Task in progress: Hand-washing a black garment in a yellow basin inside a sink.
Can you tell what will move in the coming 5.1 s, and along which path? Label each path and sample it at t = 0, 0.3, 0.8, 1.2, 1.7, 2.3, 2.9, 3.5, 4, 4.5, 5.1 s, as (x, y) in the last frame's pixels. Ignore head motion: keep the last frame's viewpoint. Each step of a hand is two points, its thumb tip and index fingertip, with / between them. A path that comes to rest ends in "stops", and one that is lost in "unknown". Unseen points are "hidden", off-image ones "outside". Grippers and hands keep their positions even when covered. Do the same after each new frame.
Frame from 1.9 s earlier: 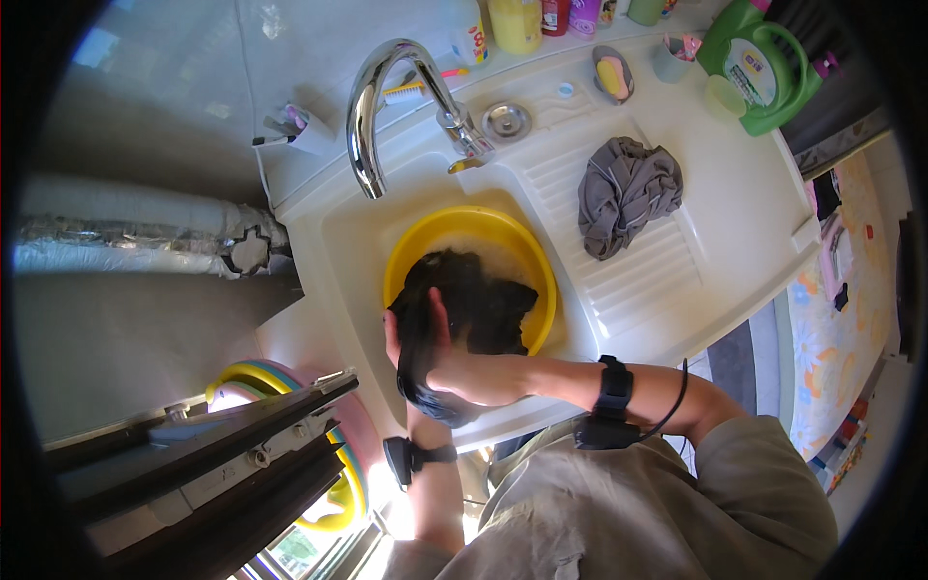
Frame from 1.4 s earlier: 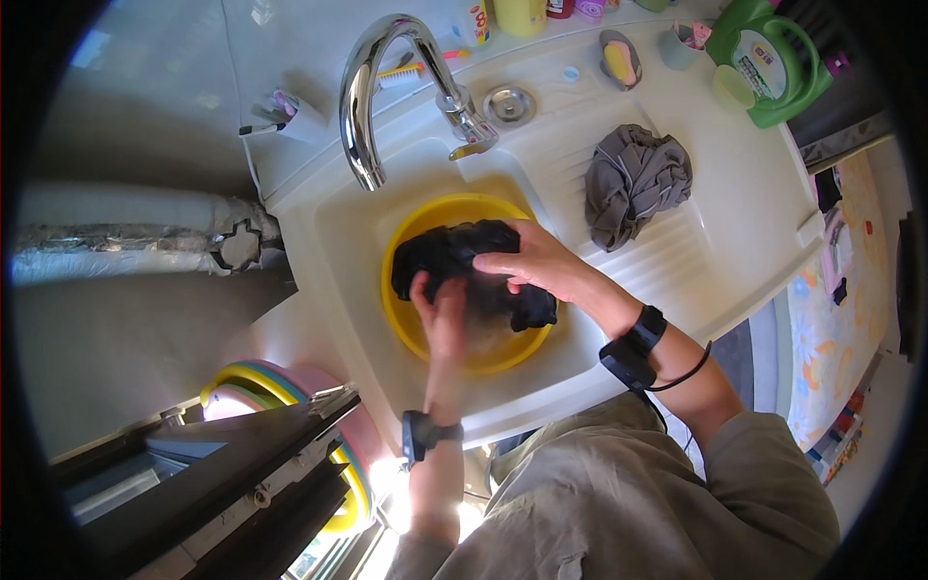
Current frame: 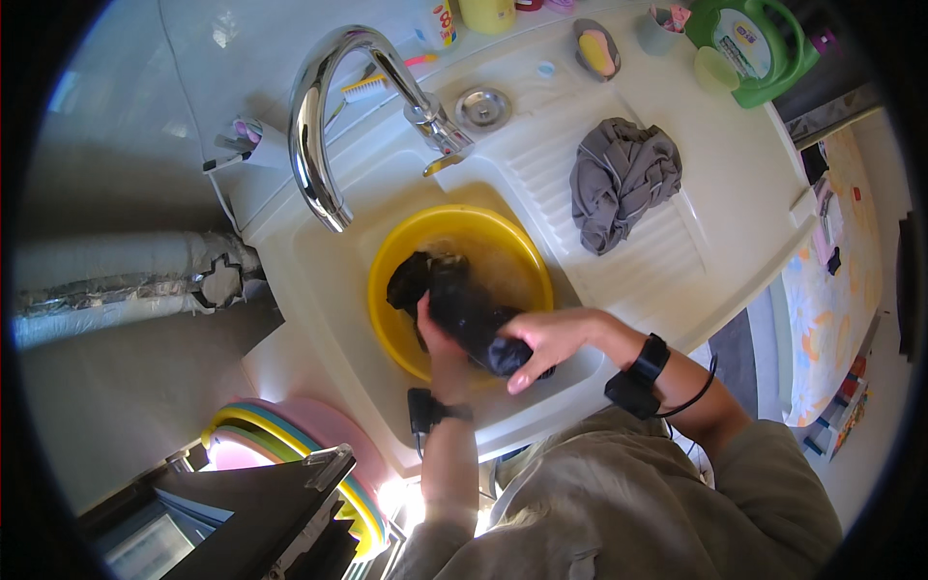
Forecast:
black garment: (461, 309) (455, 303) (437, 290) (449, 289) (449, 290) (451, 289) (458, 301) (457, 301) (461, 300) (451, 303) (468, 311)
dark-framed window sash: (181, 525) (181, 525) (181, 525) (181, 525) (181, 525) (181, 525) (181, 525) outside outside (187, 563) (187, 563)
left hand: (415, 295)/(448, 277) (415, 305)/(434, 282) (452, 275)/(473, 275) (454, 291)/(468, 286) (457, 305)/(461, 298) (449, 308)/(457, 302) (347, 336)/(401, 334) (302, 439)/(347, 502) outside (441, 339)/(448, 330) (437, 300)/(449, 284)
right hand: (513, 381)/(502, 357) (482, 275)/(486, 234) (462, 287)/(460, 267) (467, 263)/(476, 255) (463, 273)/(471, 257) (457, 278)/(468, 278) (480, 278)/(489, 253) (482, 276)/(491, 251) (483, 268)/(490, 245) (477, 285)/(480, 256) (517, 301)/(516, 283)

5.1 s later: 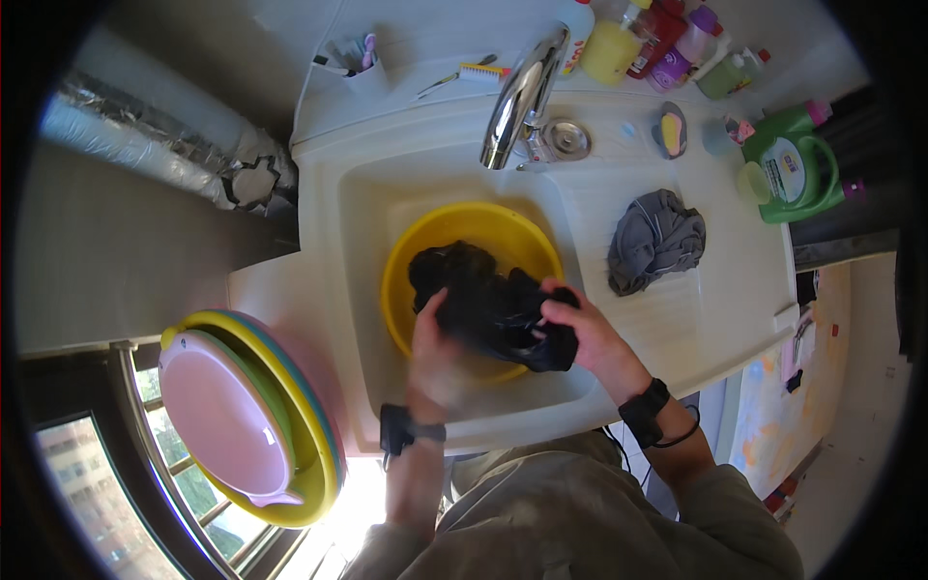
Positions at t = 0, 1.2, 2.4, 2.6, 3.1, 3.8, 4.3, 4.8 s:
black garment: (487, 306) (440, 277) (453, 273) (459, 279) (479, 278) (482, 315) (494, 314) (503, 300)
left hand: (453, 289)/(467, 279) (444, 287)/(454, 282) (465, 286)/(469, 288) (457, 289)/(458, 286) (495, 338)/(485, 321) (445, 289)/(441, 284) (454, 290)/(458, 281) (526, 319)/(489, 290)
right hand: (551, 307)/(550, 292) (447, 283)/(464, 276) (476, 269)/(489, 265) (494, 298)/(498, 287) (532, 232)/(499, 232) (499, 324)/(486, 303) (526, 326)/(503, 280) (544, 283)/(529, 270)

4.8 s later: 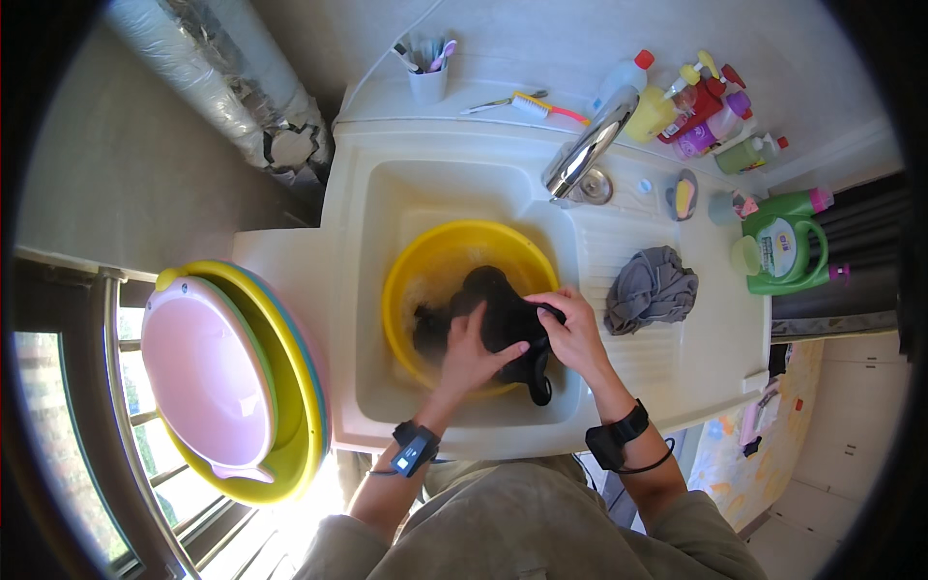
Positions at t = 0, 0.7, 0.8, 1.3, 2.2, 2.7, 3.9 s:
black garment: (500, 319) (508, 336) (509, 342) (521, 326) (467, 337) (491, 344) (470, 318)
left hand: (518, 341)/(486, 307) (458, 308)/(448, 261) (478, 305)/(478, 262) (427, 311)/(423, 300) (428, 361)/(413, 341) (434, 360)/(423, 328) (472, 313)/(436, 273)
right hand: (544, 309)/(533, 295) (598, 374)/(581, 369) (596, 413)/(578, 412) (644, 309)/(636, 304) (525, 359)/(509, 314) (577, 362)/(566, 313) (465, 293)/(468, 262)

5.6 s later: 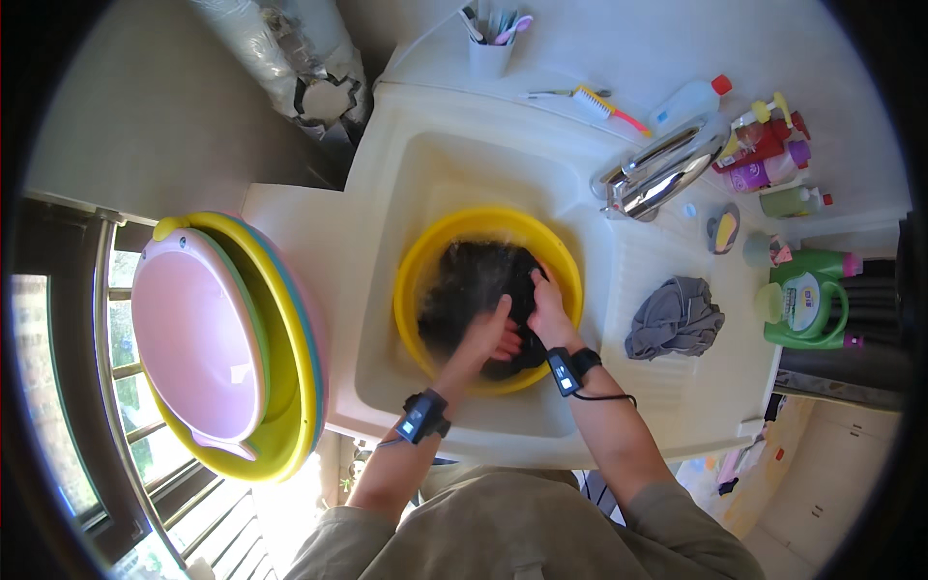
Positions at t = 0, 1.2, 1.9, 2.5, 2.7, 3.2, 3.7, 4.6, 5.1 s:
black garment: (478, 297) (462, 309) (474, 293) (460, 292) (469, 293) (478, 289) (479, 297) (467, 297) (463, 304)
left hand: (517, 309)/(501, 309) (488, 315)/(494, 338) (490, 295)/(504, 298) (472, 287)/(494, 288) (489, 306)/(500, 307) (497, 280)/(511, 293) (495, 313)/(487, 291) (470, 339)/(448, 276) (448, 331)/(424, 285)
right hand: (535, 261)/(527, 252) (496, 286)/(511, 271) (511, 273)/(518, 282) (481, 302)/(491, 296) (508, 279)/(514, 293) (506, 283)/(523, 266) (520, 297)/(530, 292) (468, 303)/(481, 268) (494, 304)/(494, 269)

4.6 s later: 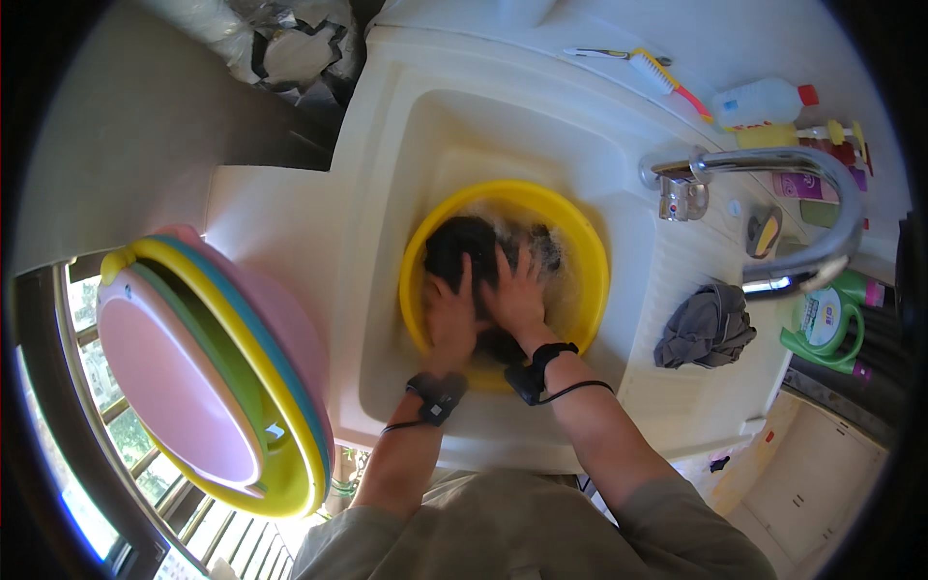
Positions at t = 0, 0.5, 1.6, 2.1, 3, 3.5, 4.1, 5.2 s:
black garment: (481, 275) (479, 287) (496, 297) (492, 300) (497, 287) (533, 305) (475, 293) (484, 284)
left hand: (484, 321)/(461, 253) (460, 315)/(434, 265) (462, 256)/(515, 262) (496, 338)/(475, 308) (510, 330)/(479, 279) (533, 332)/(490, 264) (512, 349)/(472, 295) (496, 337)/(487, 310)
right hand: (483, 282)/(499, 242) (514, 288)/(517, 250) (537, 319)/(536, 291) (520, 283)/(530, 255) (489, 295)/(499, 268) (566, 278)/(552, 280) (483, 298)/(489, 265) (482, 296)/(483, 254)

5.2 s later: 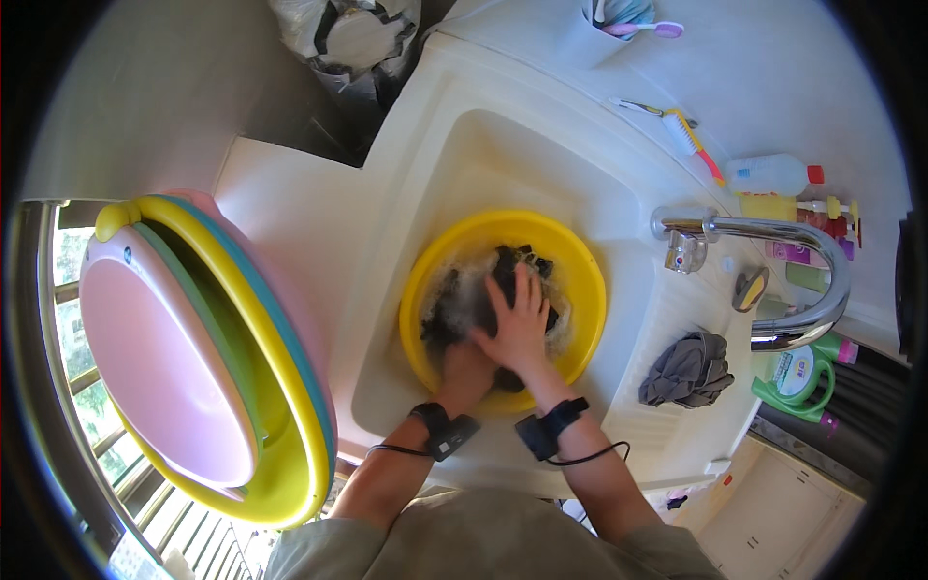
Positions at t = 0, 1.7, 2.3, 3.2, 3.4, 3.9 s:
black garment: (484, 304) (493, 301) (516, 319) (485, 305) (489, 307) (493, 310)
right hand: (482, 317)/(491, 276) (498, 281)/(510, 261) (539, 282)/(566, 241) (473, 331)/(488, 282) (482, 264)/(507, 231) (494, 264)/(515, 235)

